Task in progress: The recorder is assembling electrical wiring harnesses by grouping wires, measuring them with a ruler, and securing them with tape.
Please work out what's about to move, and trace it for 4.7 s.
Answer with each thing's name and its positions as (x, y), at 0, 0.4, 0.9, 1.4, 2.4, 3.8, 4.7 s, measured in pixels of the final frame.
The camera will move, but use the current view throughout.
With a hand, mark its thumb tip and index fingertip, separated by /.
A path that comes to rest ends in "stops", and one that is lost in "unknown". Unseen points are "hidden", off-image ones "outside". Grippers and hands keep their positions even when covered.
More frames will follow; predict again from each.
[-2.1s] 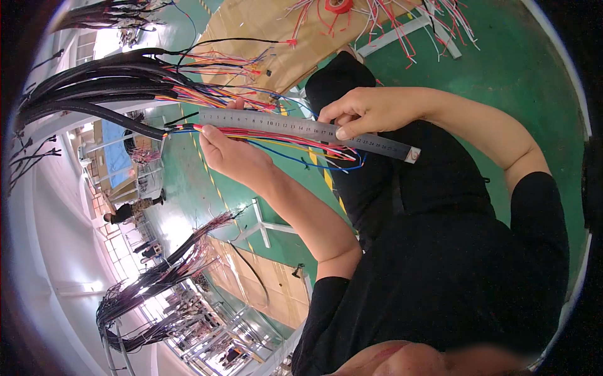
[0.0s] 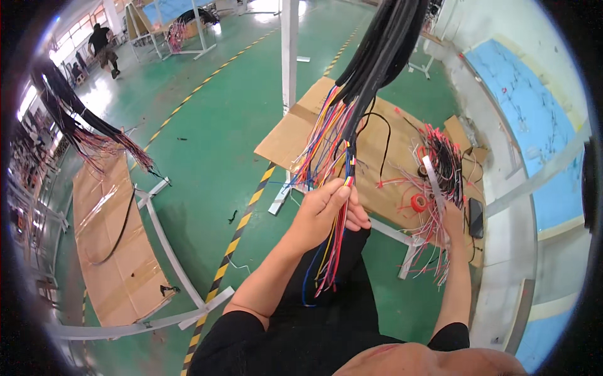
steel ruler: (434, 186) (437, 204) stops
black-sleeved harness of colored wires: (350, 164) (372, 175) (385, 183) (383, 182) (380, 182) (362, 178) (341, 174)
left hand: (344, 184)/(352, 199) (365, 200)/(367, 210) (375, 207)/(381, 215) (371, 198)/(381, 198) (369, 203)/(371, 199) (355, 199)/(353, 202) (335, 190)/(328, 198)
right hand: (444, 205)/(444, 195) (383, 183)/(374, 172) (382, 181)/(377, 180) (379, 187)/(375, 185) (379, 181)/(369, 170) (414, 180)/(408, 166) (423, 173)/(423, 170)

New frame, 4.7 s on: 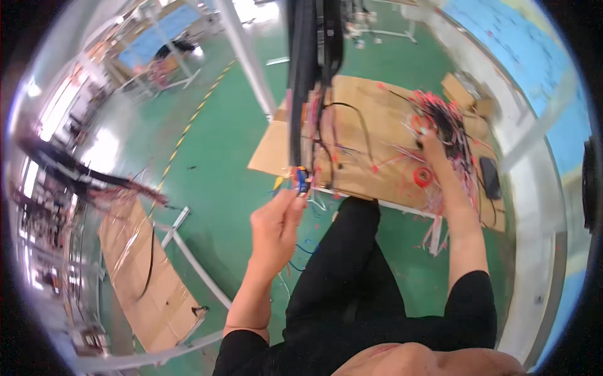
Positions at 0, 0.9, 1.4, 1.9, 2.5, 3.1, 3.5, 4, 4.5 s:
black tape roll: (421, 143) (293, 209) (268, 223) outside (344, 367) (297, 204) (302, 216) hidden hidden
black-sleeved harness of colored wires: (301, 179) (295, 201) (268, 216) (273, 198) (277, 199) (300, 195) (303, 198) (293, 204) (306, 205)
left hand: (296, 196)/(295, 204) (289, 236)/(305, 250) (265, 261)/(287, 277) (268, 238)/(286, 252) (271, 238)/(288, 253) (285, 236)/(305, 253) (291, 234)/(310, 253) (288, 238)/(302, 257) (293, 241)/(307, 261)
right hand: (418, 142)/(417, 138) (307, 227)/(278, 199) (284, 252)/(263, 204) outside (338, 373)/outside (318, 230)/(299, 189) (325, 238)/(303, 202) (299, 257)/(296, 230) (316, 254)/(311, 234)

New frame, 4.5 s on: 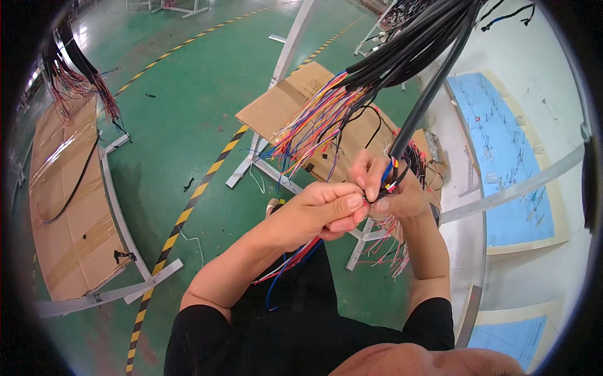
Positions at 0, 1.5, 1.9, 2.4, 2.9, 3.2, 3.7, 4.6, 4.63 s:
black tape roll: hidden hidden (376, 194) (358, 166) hidden hidden hidden (418, 222) (418, 222)
black-sleeved harness of colored wires: (390, 168) (390, 169) (373, 157) (384, 157) (367, 161) (332, 120) (362, 151) (443, 178) (444, 178)
left hand: (361, 195)/(357, 220) (355, 197)/(349, 200) (336, 182)/(337, 174) (359, 197)/(353, 203) (332, 177)/(336, 172) (321, 136)/(322, 132) (363, 158)/(366, 159) (436, 153)/(455, 149) (436, 154)/(455, 152)
right hand: (382, 211)/(377, 194) (375, 201)/(375, 190) (369, 215)/(363, 173) (369, 166)/(347, 141) (352, 172)/(346, 171) (334, 219)/(333, 231) (406, 197)/(408, 188) (450, 177)/(438, 185) (451, 178)/(440, 186)

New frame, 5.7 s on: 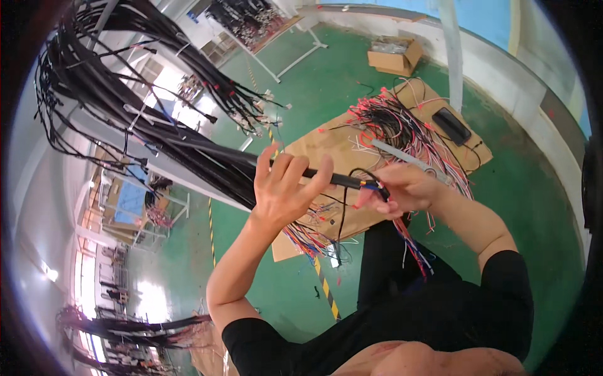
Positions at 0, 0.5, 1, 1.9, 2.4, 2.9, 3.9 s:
black-sleeved harness of colored wires: (367, 185) (343, 206) (364, 164) (368, 182) (361, 162) (355, 167) (344, 122)
left hand: (329, 179)/(330, 162) (321, 207)/(334, 190) (321, 201)/(318, 192) (335, 189)/(324, 180) (331, 175)/(327, 163) (338, 179)/(330, 169) (333, 138)/(323, 131)
right hand: (378, 174)/(358, 200) (353, 212)/(356, 207) (371, 171)/(374, 170) (380, 184)/(374, 174) (376, 162)/(366, 150) (375, 162)/(369, 155) (364, 121)/(363, 108)

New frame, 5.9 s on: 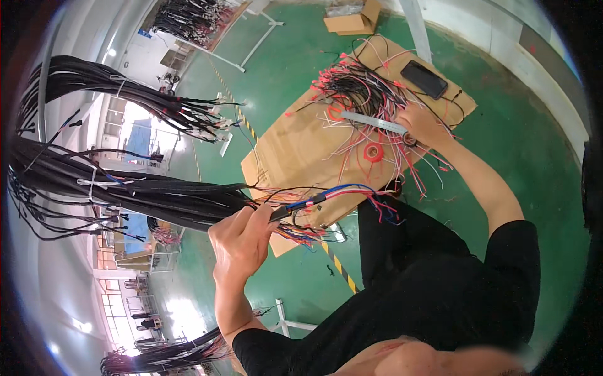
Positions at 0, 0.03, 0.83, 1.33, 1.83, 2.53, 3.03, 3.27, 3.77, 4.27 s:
steel ruler: (379, 123) (377, 123) (343, 152) (346, 154) (388, 112) (393, 112) stops
black tape roll: (410, 139) (410, 139) (410, 139) (410, 139) (410, 139) (410, 124) (287, 161) (288, 168) (287, 169) (322, 268)
black-sleeved harness of colored wires: (289, 209) (288, 207) (286, 193) (286, 194) (286, 184) (285, 177) (304, 182) (297, 183) (306, 203) (273, 270)
left hand: (276, 219)/(265, 208) (275, 219)/(264, 208) (270, 204)/(262, 192) (271, 205)/(263, 195) (271, 197)/(266, 187) (268, 191)/(262, 187) (283, 196)/(277, 191) (276, 197)/(272, 194) (285, 217)/(280, 207) (290, 278)/(291, 268)
right hand: (401, 123)/(403, 121) (398, 123)/(402, 120) (404, 124)/(397, 122) (408, 126)/(397, 124) (404, 107)/(397, 101) (416, 136)/(415, 130) (283, 173)/(274, 148) (285, 188)/(274, 151) (284, 207)/(273, 159) (318, 277)/(319, 264)

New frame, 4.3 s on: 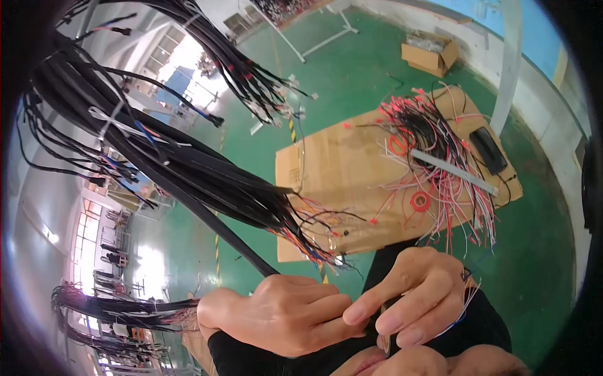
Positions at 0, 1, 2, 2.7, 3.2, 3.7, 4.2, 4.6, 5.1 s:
black tape roll: (386, 324) (368, 200) (395, 227) (397, 222) (403, 206) (382, 200) (395, 226) (382, 250) (396, 205)
black-sleeved harness of colored wires: (325, 310) (410, 233) (399, 245) (400, 241) (398, 247) (394, 235) (395, 245) (393, 215) (373, 209)
left hand: (340, 323)/(350, 315) (364, 247)/(368, 231) (366, 248)/(355, 245) (367, 246)/(360, 241) (369, 254)/(368, 239) (366, 241)/(364, 231) (362, 249)/(363, 238) (363, 225)/(359, 218) (363, 216)/(358, 214)
right hand: (387, 336)/(400, 326) (359, 204)/(354, 201) (374, 247)/(390, 222) (374, 237)/(391, 211) (390, 221)/(390, 202) (380, 204)/(373, 174) (371, 247)/(382, 230) (374, 267)/(374, 217) (382, 224)/(384, 182)

